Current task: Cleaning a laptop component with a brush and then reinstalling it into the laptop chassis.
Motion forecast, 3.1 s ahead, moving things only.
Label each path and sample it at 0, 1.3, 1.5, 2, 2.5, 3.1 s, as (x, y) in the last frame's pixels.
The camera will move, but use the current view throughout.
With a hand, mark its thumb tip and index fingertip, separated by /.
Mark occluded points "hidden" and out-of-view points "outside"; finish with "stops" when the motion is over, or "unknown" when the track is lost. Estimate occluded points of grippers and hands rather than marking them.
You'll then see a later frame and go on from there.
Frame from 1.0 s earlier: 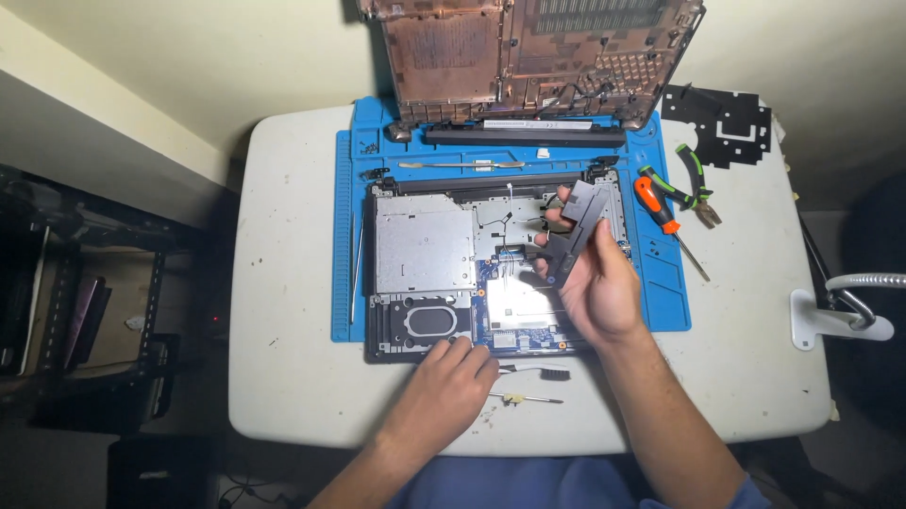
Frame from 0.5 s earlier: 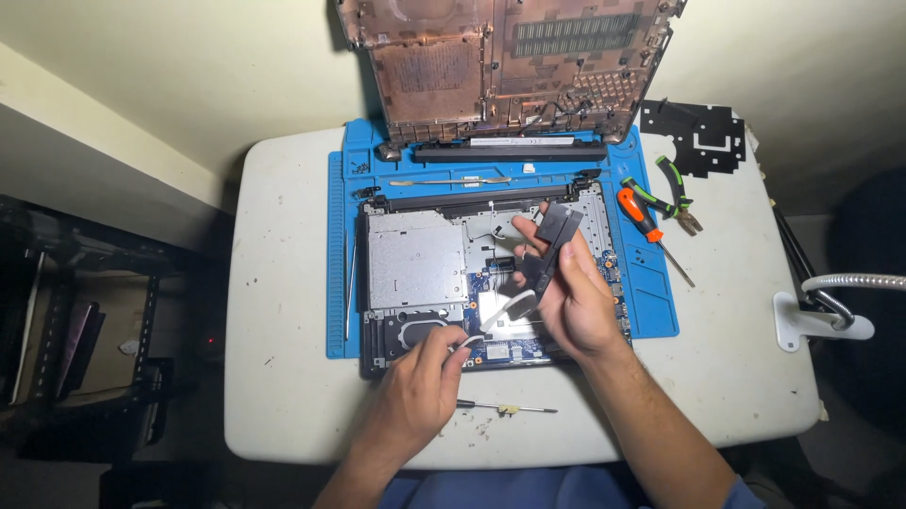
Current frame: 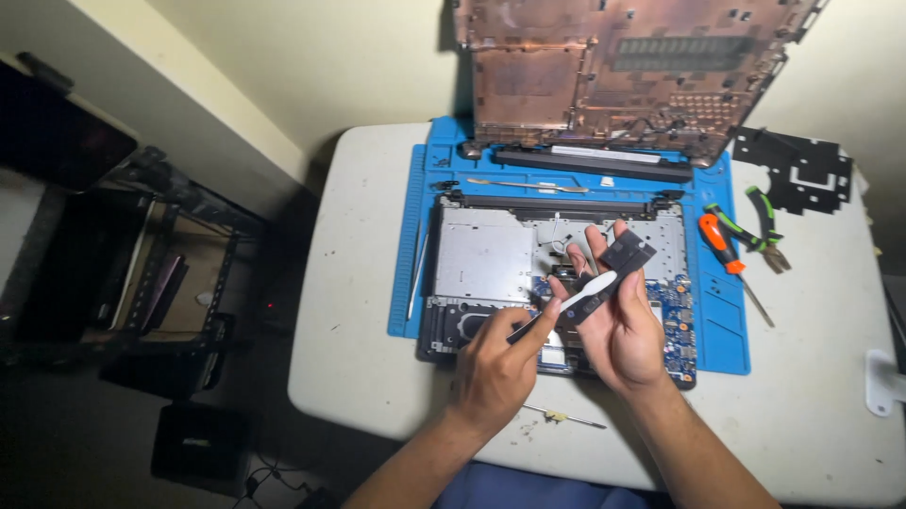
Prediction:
black laptop speaker module: (609, 276) (572, 286) (596, 273) (585, 271) (568, 282) (624, 277)
white and black toothbrush: (562, 307) (556, 274) (559, 292) (566, 293) (558, 279) (551, 308)
left hand: (513, 337)/(556, 304) (522, 301)/(553, 276) (530, 324)/(557, 295) (534, 322)/(561, 296) (529, 305)/(555, 280) (525, 343)/(543, 307)
right hand: (629, 273)/(622, 228) (586, 284)/(577, 240) (611, 271)/(612, 226) (600, 276)/(597, 232) (577, 289)/(564, 247) (673, 257)/(614, 244)

